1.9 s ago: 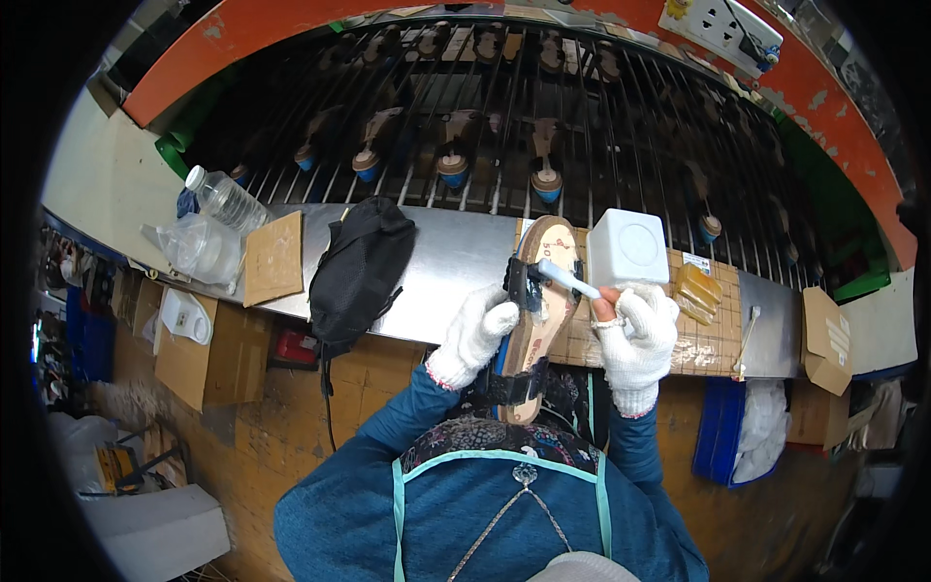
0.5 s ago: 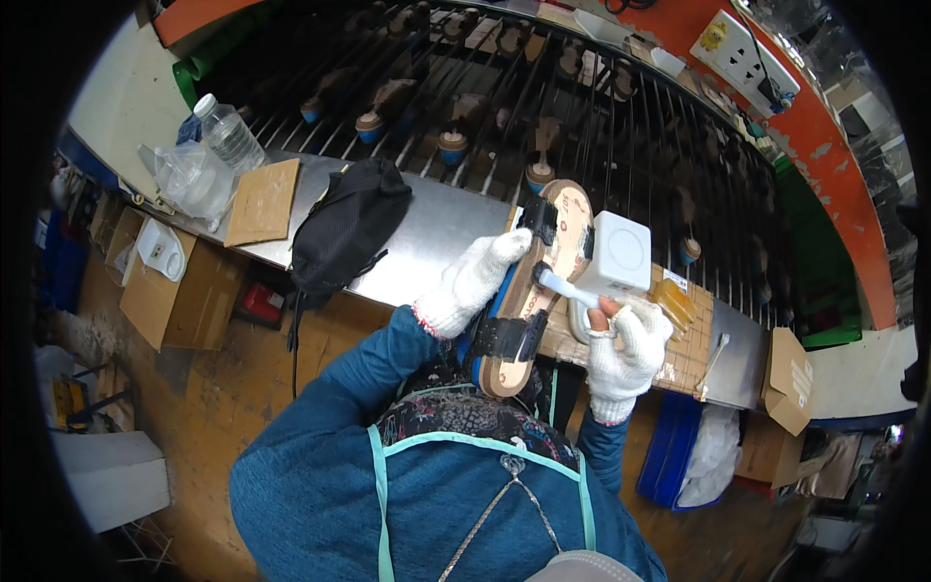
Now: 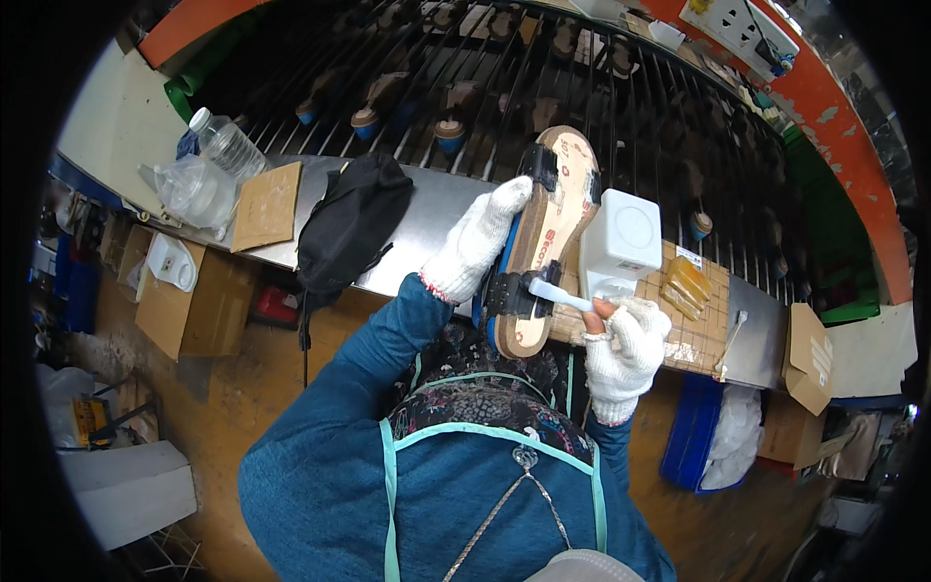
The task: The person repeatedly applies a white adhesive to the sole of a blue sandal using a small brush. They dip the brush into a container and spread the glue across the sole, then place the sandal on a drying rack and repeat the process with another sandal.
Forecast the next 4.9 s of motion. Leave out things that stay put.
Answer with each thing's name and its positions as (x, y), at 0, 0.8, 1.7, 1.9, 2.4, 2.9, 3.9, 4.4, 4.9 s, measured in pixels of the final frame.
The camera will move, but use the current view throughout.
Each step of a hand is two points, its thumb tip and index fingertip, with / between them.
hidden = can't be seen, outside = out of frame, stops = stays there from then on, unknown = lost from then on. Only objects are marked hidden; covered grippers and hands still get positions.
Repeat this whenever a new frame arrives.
small white glue brush: (563, 297) (537, 299) (535, 311) (514, 350) (517, 353) (530, 343) (580, 238) (650, 294) (738, 218)
black-strapped sandal on blue last: (541, 244) (500, 235) (494, 231) (509, 238) (532, 261) (535, 262) (515, 260) (565, 234) (667, 173)
left hand: (517, 176)/(546, 193) (457, 174)/(496, 178) (455, 153)/(489, 162) (482, 156)/(518, 172) (516, 181)/(558, 200) (509, 188)/(553, 204) (487, 212)/(526, 221) (494, 169)/(545, 181) (480, 232)/(539, 268)
right hand: (586, 317)/(599, 303) (561, 321)/(572, 310) (561, 328)/(573, 326) (546, 346)/(557, 338) (544, 354)/(554, 339) (554, 354)/(569, 341) (600, 268)/(614, 266) (567, 328)/(603, 271) (728, 228)/(709, 209)

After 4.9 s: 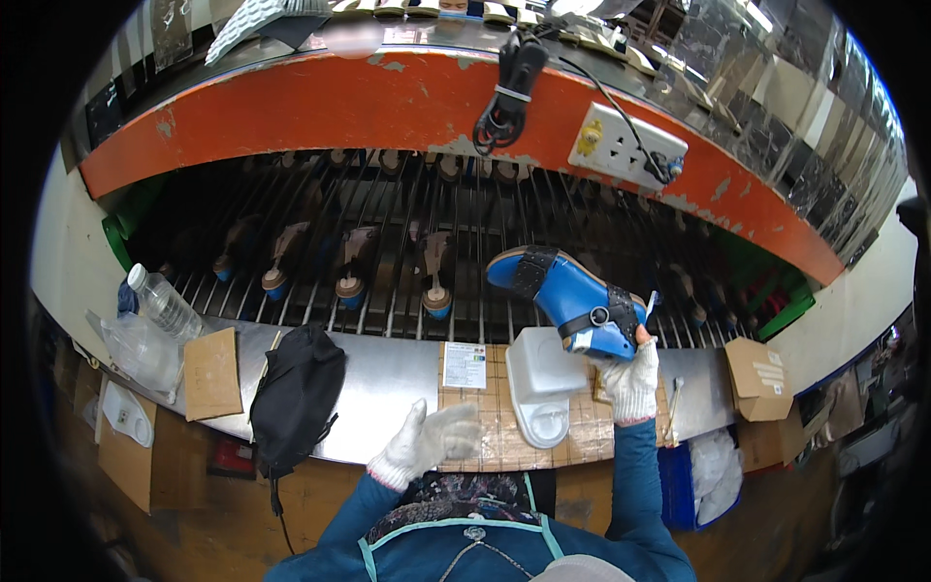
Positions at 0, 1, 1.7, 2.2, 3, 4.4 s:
small white glue brush: (649, 310) (605, 291) (707, 395) (571, 447) (567, 427) (544, 360)
black-strapped sandal on blue last: (573, 300) (515, 281) stops
black-strapped sandal on blue last: (598, 294) (591, 283) (588, 384) (430, 522) (328, 425) (488, 418)
left hand: (414, 396)/(475, 410) (391, 408)/(447, 411) (506, 463)/(544, 432) (422, 568)/(439, 473) (375, 449)/(332, 411) (478, 413)/(466, 376)
right hand: (641, 324)/(621, 310) (589, 316)/(611, 309) (670, 424)/(671, 401) (583, 464)/(588, 465) (585, 436)/(593, 440) (568, 377)/(581, 367)

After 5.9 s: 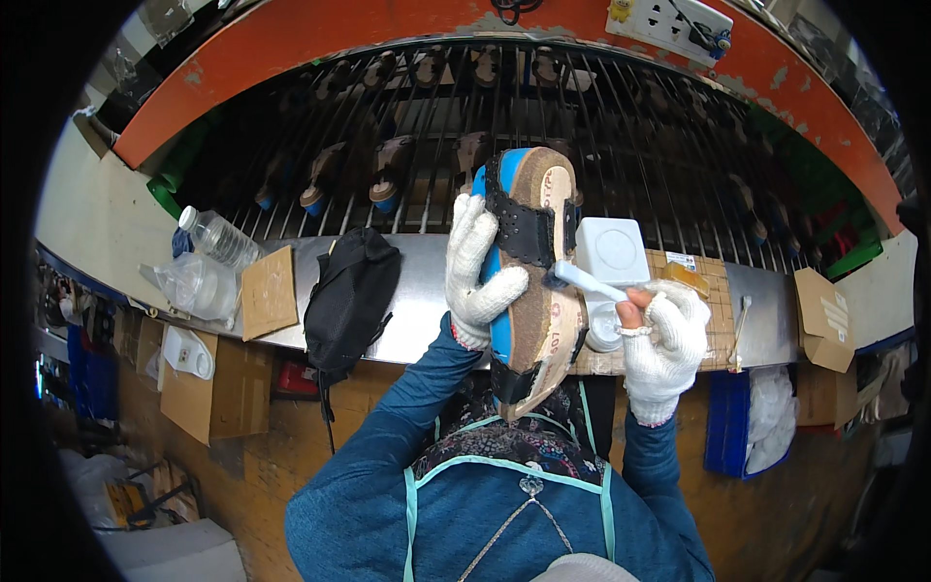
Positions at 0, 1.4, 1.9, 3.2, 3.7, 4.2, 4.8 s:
small white glue brush: (591, 284) (611, 275) (561, 331) (558, 353) (540, 365) (538, 347) (532, 371)
black-strapped sandal on blue last: (531, 281) (532, 264) (509, 276) (514, 260) (515, 265) (519, 274) (512, 288)
left hand: (522, 281)/(491, 224) (534, 249)/(521, 231) (505, 257)/(502, 231) (511, 245)/(490, 209) (526, 257)/(505, 211) (537, 276)/(518, 216) (521, 285)/(524, 225)
right hand: (616, 307)/(632, 292) (626, 305)/(643, 296) (578, 352)/(587, 343) (575, 363)/(596, 346) (574, 363)/(591, 350) (569, 359)/(583, 346) (566, 373)/(580, 361)

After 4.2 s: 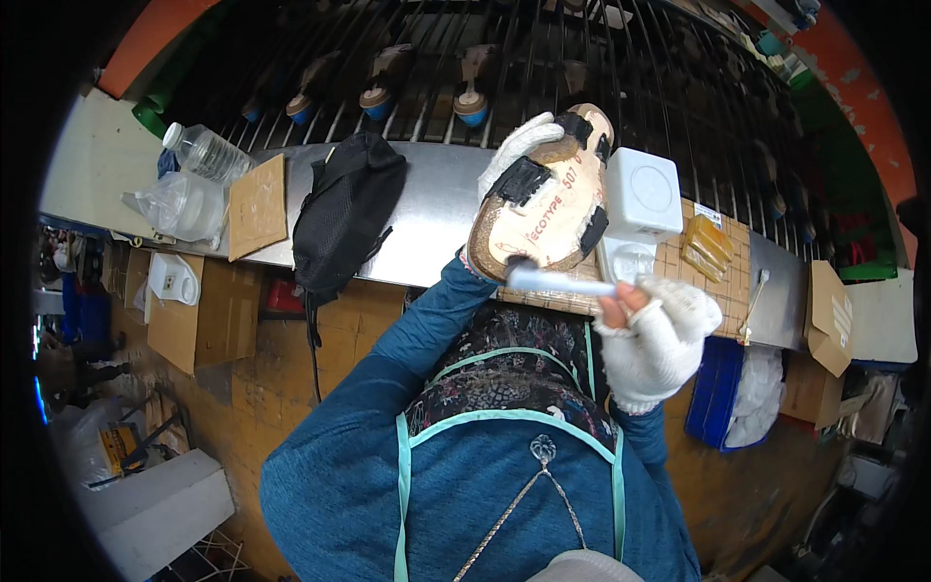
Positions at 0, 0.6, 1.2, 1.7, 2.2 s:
small white glue brush: (564, 284) (552, 310) (664, 279) (647, 283) (634, 283)
black-strapped sandal on blue last: (547, 196) (538, 211) (511, 190) (461, 245) (506, 232)
left hand: (569, 201)/(552, 132) (552, 209)/(559, 142) (396, 195)/(461, 122) (434, 213)/(483, 201) (453, 186)/(486, 180)
right hand: (596, 302)/(617, 291) (589, 317)/(610, 308) (677, 304)/(686, 308) (662, 301)/(673, 304) (652, 300)/(650, 306)

